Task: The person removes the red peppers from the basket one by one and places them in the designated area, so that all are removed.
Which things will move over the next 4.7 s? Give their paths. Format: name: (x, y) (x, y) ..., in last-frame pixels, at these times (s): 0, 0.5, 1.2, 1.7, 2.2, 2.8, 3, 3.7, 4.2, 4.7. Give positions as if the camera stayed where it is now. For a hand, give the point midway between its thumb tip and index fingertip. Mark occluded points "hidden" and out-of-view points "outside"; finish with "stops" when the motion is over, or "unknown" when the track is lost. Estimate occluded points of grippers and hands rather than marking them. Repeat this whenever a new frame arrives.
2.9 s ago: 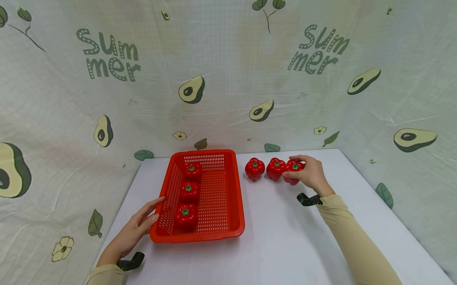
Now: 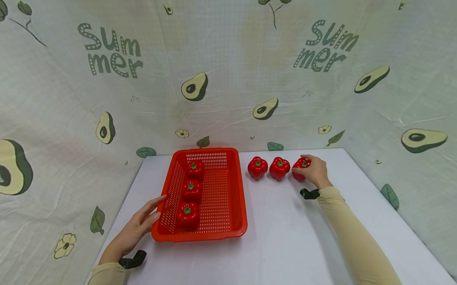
right hand: (302, 163) (303, 162) (294, 149) (269, 146) (245, 151) (224, 157) (219, 158) (207, 163) (200, 163) (195, 165)

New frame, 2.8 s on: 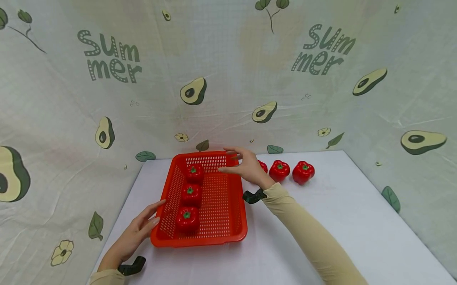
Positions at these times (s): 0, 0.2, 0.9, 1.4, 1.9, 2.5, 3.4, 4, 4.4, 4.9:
red bell pepper: (194, 173) (194, 173) (194, 173) (194, 173) (194, 173) (194, 174) (195, 173) (195, 172) (198, 170) (205, 166)
right hand: (223, 160) (218, 161) (206, 166) (199, 166) (194, 168) (192, 169) (192, 171) (193, 169) (197, 166) (204, 163)

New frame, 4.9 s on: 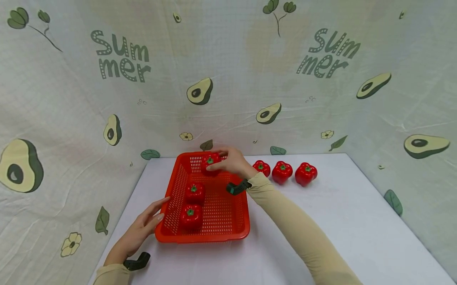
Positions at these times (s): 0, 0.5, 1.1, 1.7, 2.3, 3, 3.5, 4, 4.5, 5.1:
red bell pepper: (211, 165) (222, 163) (237, 163) (246, 167) (256, 173) (260, 181) (260, 186) stops
right hand: (209, 161) (222, 159) (237, 160) (247, 163) (258, 169) (262, 177) (262, 182) stops

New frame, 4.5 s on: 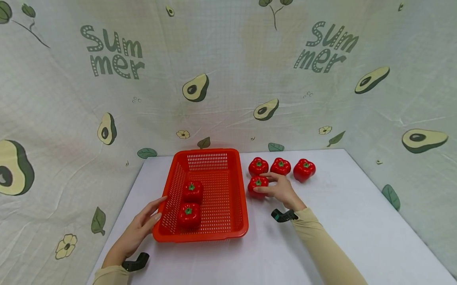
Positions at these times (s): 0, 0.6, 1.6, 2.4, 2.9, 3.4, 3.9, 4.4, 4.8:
right hand: (260, 183) (260, 182) (263, 173) (236, 161) (215, 165) (203, 169) (196, 171) (191, 180) (187, 185)

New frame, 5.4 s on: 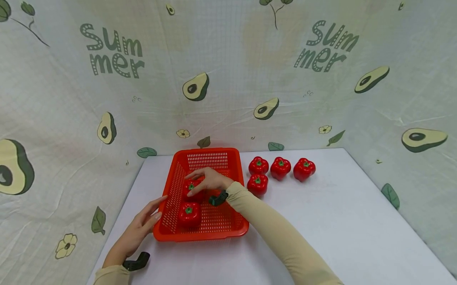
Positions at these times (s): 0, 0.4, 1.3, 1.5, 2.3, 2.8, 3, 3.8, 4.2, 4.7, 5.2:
red bell pepper: (193, 190) (192, 189) (192, 188) (191, 188) (199, 180) (202, 176) (206, 173) (219, 170) (226, 169) (234, 168) (250, 165)
right hand: (186, 188) (186, 188) (186, 185) (185, 185) (192, 175) (196, 171) (200, 168) (215, 164) (222, 163) (231, 162) (248, 159)

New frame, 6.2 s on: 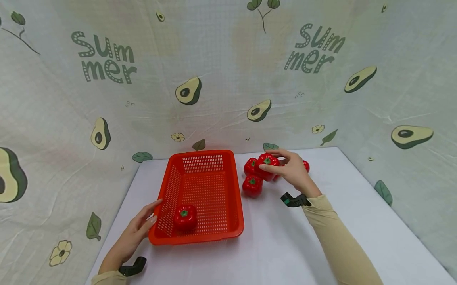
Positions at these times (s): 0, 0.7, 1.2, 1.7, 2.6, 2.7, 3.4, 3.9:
red bell pepper: (268, 166) (275, 178) (278, 182) (277, 186) stops
right hand: (267, 160) (276, 171) (279, 176) (279, 179) (279, 180) (280, 180) (282, 179) (279, 170)

